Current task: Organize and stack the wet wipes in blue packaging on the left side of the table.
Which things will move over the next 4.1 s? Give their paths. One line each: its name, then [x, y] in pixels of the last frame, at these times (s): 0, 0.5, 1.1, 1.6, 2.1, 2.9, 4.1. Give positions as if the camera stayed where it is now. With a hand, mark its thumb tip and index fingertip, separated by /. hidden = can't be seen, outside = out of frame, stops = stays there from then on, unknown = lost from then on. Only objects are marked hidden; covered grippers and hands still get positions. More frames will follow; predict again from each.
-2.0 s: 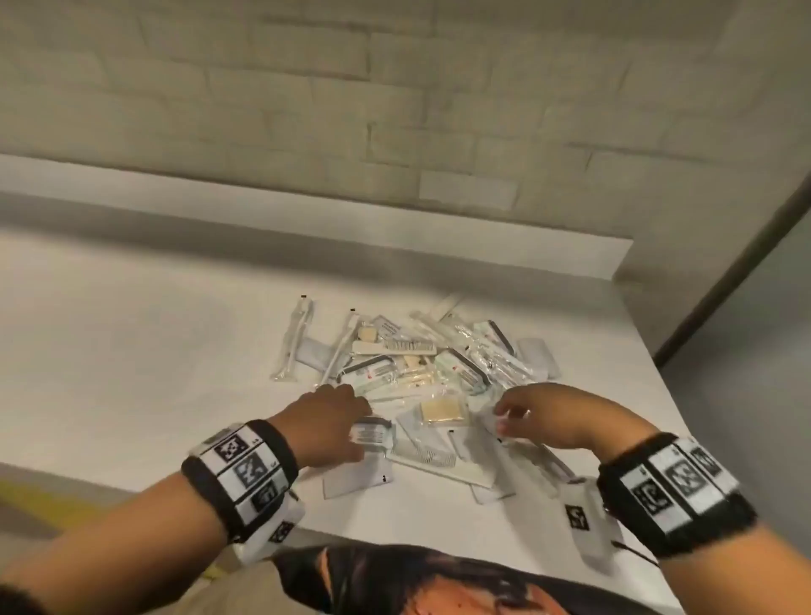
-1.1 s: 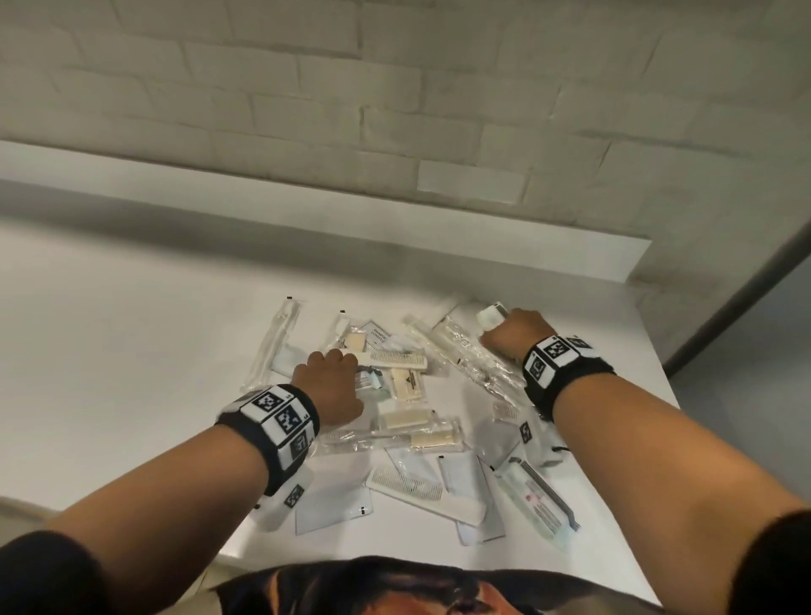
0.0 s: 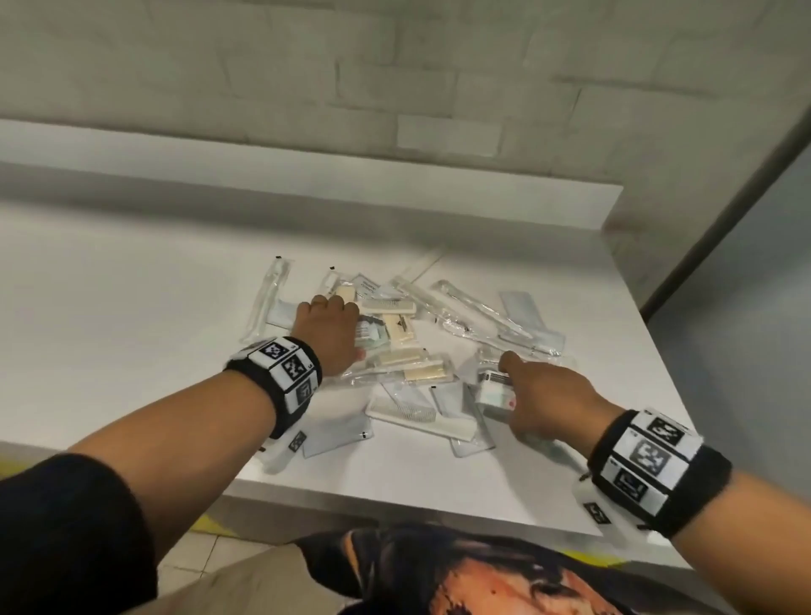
teal wet wipes pack: [370, 331] [260, 272] [282, 307] [232, 288] [237, 298] [270, 313] [261, 312]
teal wet wipes pack: [494, 391] [321, 313] [322, 307] [239, 321] [266, 309] [252, 331] [239, 336]
teal wet wipes pack: [492, 374] hidden hidden [245, 271] [245, 271] [293, 298] [263, 272]
left hand: [366, 346]/[349, 311] [267, 286]/[242, 277] [260, 323]/[270, 292] [215, 260]/[218, 268] [218, 295]/[218, 285] [242, 346]/[269, 293] [235, 307]/[234, 294]
right hand: [512, 416]/[505, 371] [326, 354]/[322, 296] [317, 345]/[341, 280] [248, 337]/[250, 314] [279, 329]/[286, 292] [328, 349]/[363, 291] [317, 308]/[309, 279]

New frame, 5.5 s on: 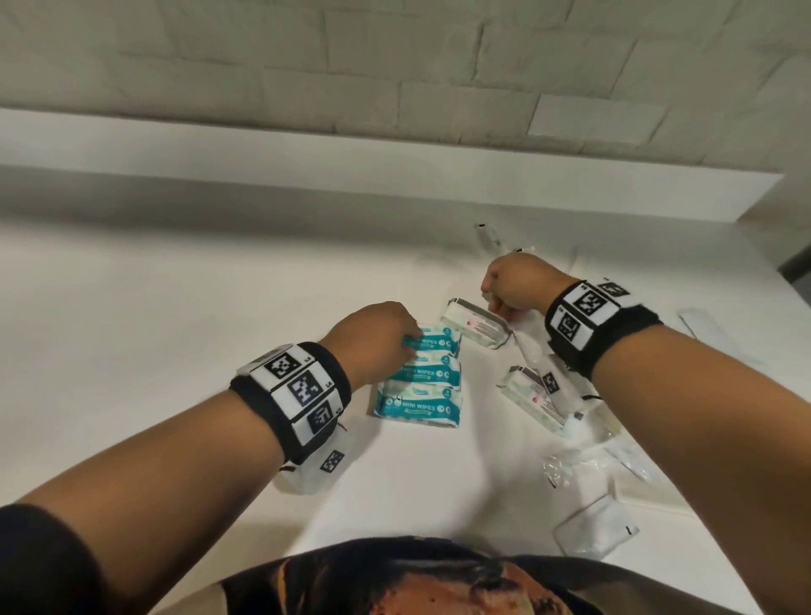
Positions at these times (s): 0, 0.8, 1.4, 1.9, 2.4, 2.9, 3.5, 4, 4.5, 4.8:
teal wet wipes pack: [426, 370] [426, 370] [426, 370] [426, 370] [426, 370] [443, 376] [424, 281] [415, 247] [399, 242] [399, 242]
teal wet wipes pack: [418, 404] [418, 404] [418, 404] [418, 404] [418, 404] [439, 406] [423, 300] [418, 265] [402, 263] [402, 263]
teal wet wipes pack: [435, 341] [434, 339] [446, 341] [446, 341] [446, 341] [452, 346] [426, 258] [417, 228] [398, 219] [398, 219]
teal wet wipes pack: [476, 322] [463, 285] [446, 316] [448, 316] [446, 315] [430, 315] [401, 235] [402, 205] stops
teal wet wipes pack: [533, 398] [533, 398] [522, 388] [526, 374] [436, 270] [418, 291] [400, 222] [395, 193] stops
left hand: [414, 345]/[421, 328] [413, 347]/[421, 332] [442, 336]/[439, 308] [437, 340]/[433, 323] [433, 343]/[435, 336] [416, 433]/[452, 326] [410, 316]/[422, 243] [404, 283]/[409, 222] [373, 147]/[381, 189] [373, 144]/[402, 187]
right hand: [490, 289]/[486, 293] [480, 313]/[474, 276] [527, 427]/[528, 374] [531, 349]/[528, 357] [451, 285]/[434, 260] [441, 307]/[427, 286] [421, 228]/[406, 208] [417, 213]/[409, 188] [432, 172]/[419, 182] [434, 176]/[425, 181]

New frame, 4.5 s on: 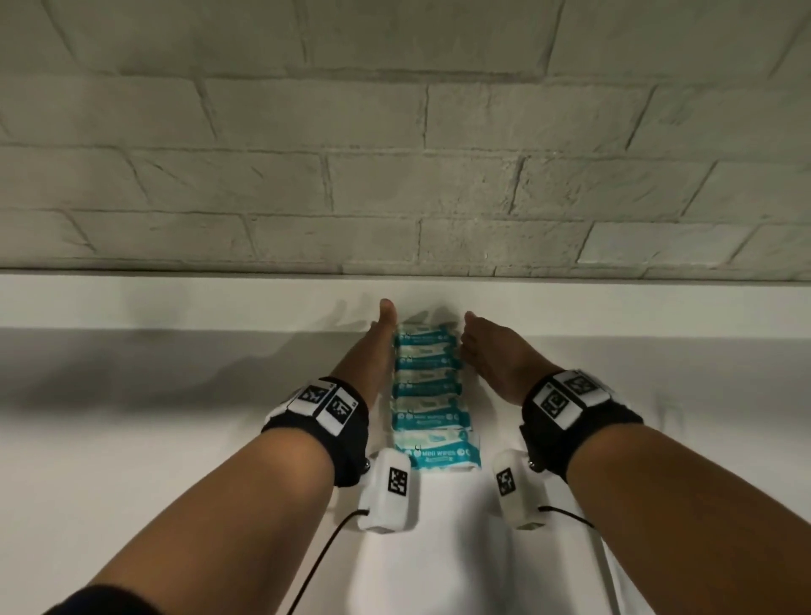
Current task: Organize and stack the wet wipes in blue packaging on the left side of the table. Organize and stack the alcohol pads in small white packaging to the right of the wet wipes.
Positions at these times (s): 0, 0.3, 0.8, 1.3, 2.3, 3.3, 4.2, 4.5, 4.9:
teal wet wipes pack: [430, 415] [430, 415] [430, 415] [422, 412] [428, 415] [413, 406] stops
toothbrush in clear wrapper: [574, 435] [574, 435] [574, 435] [574, 435] hidden [599, 516] outside stops
left hand: [391, 299]/[399, 327] [391, 302]/[428, 337] [373, 347]/[417, 375] [374, 362]/[437, 384] [385, 323]/[431, 356] [535, 445]/[520, 422] outside outside outside
right hand: [466, 319]/[451, 335] [468, 325]/[459, 336] [480, 372]/[457, 379] [430, 456]/[454, 392] [453, 411]/[441, 362] [659, 552]/[602, 479] outside outside outside

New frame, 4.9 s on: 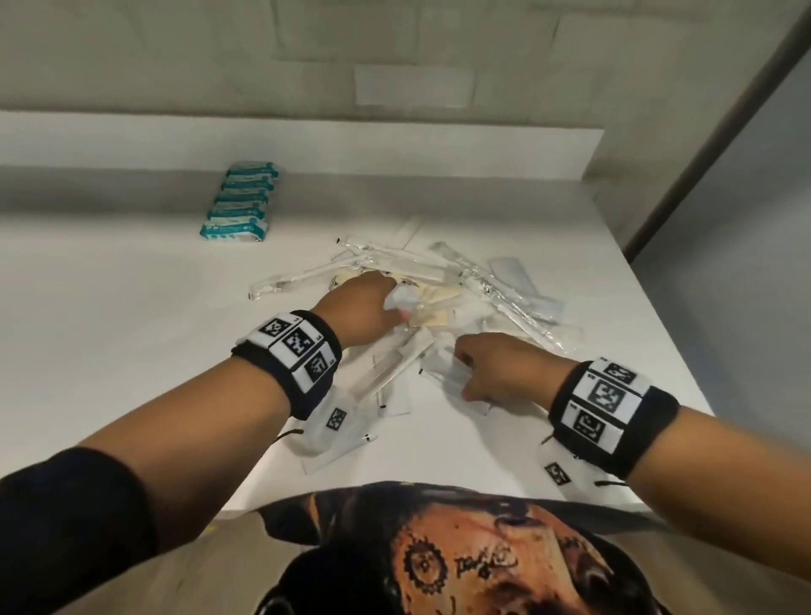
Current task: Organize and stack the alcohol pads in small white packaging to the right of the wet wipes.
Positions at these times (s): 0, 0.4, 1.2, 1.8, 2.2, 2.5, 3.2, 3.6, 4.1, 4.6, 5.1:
bunch of white alcohol pads: [446, 361] [486, 338] [555, 246] [436, 286] [481, 346] [464, 355] [448, 320] [452, 374] [403, 222] [343, 214] [326, 232]
white alcohol pad sachet: [402, 299] [410, 300] [393, 250] [366, 257] [374, 270] [382, 269] [370, 223] [349, 259] [356, 225] [290, 197] [290, 210]
wrapped white comb: [414, 372] [386, 389] stops
left hand: [409, 311]/[395, 285] [417, 313]/[410, 295] [400, 262]/[390, 270] [358, 267]/[362, 261] [363, 292]/[363, 256] [383, 286]/[371, 259] [385, 226]/[372, 214] [359, 249]/[366, 251] [371, 203]/[407, 211] [346, 209]/[371, 200] [336, 246]/[342, 220]
right hand: [467, 389]/[465, 366] [499, 350]/[492, 332] [557, 264]/[559, 253] [453, 293]/[438, 281] [508, 334]/[468, 339] [491, 362]/[458, 329] [464, 332]/[463, 318] [480, 381]/[460, 344] [408, 205]/[405, 212] [397, 205]/[350, 178] [383, 223]/[354, 180]

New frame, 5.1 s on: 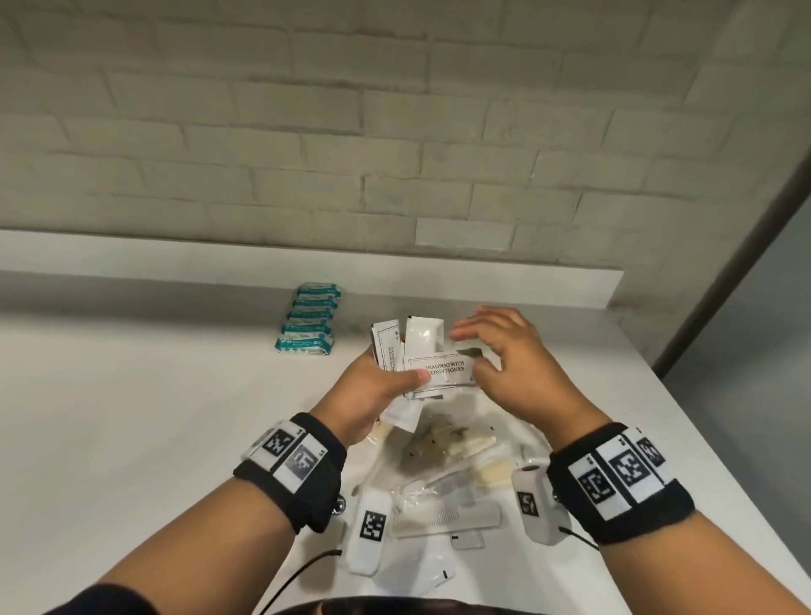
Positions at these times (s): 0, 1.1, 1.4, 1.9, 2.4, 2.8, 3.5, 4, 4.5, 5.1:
bunch of white alcohol pads: [418, 364] [387, 365] [430, 366] [448, 362] [461, 340] [519, 349] [487, 356] [504, 337] [482, 340] [506, 357]
white alcohol pad sachet: [387, 342] [351, 333] [403, 330] [400, 328] [395, 318] [392, 313] [427, 329] [421, 357] [421, 335] [431, 354]
left hand: [426, 377]/[427, 351] [395, 366]/[398, 340] [442, 371]/[449, 353] [447, 365]/[453, 346] [439, 320]/[445, 337] [436, 341]/[423, 327] [455, 379]/[457, 360] [445, 370]/[456, 361] [447, 386]/[447, 360] [424, 365]/[418, 353]
right hand: [472, 360]/[448, 324] [455, 377]/[454, 371] [456, 388]/[459, 369] [457, 398]/[454, 368] [492, 335]/[481, 326] [508, 346]/[510, 344] [481, 366]/[485, 351] [492, 360]/[489, 339] [473, 348]/[473, 332] [488, 373]/[490, 344]

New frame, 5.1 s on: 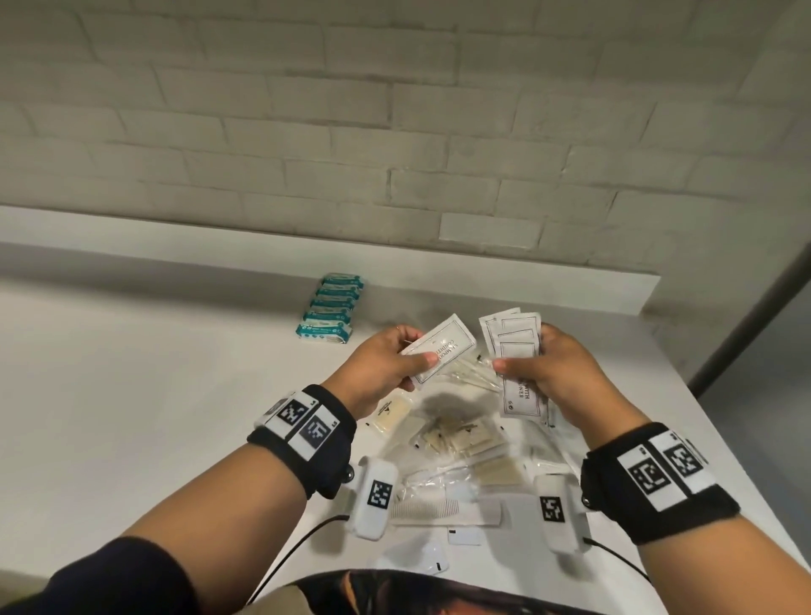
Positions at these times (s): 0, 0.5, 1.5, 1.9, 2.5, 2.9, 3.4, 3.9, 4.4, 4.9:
bunch of white alcohol pads: [517, 355] [471, 324] [431, 360] [434, 355] [436, 364] [414, 338] [409, 327] [407, 323] [406, 301] [406, 287]
left hand: [432, 357]/[427, 344] [441, 321]/[441, 330] [427, 288]/[472, 321] [433, 294]/[475, 323] [451, 315]/[474, 331] [420, 311]/[427, 313] [399, 297]/[403, 307] [399, 305]/[389, 300] [386, 300]/[385, 288] [386, 282]/[383, 276]
right hand: [497, 370]/[502, 341] [466, 316]/[463, 305] [426, 432]/[422, 286] [422, 402]/[426, 271] [426, 405]/[424, 276] [414, 332]/[447, 289] [410, 324]/[409, 331] [411, 313]/[427, 299] [420, 306]/[416, 291] [417, 293]/[410, 279]

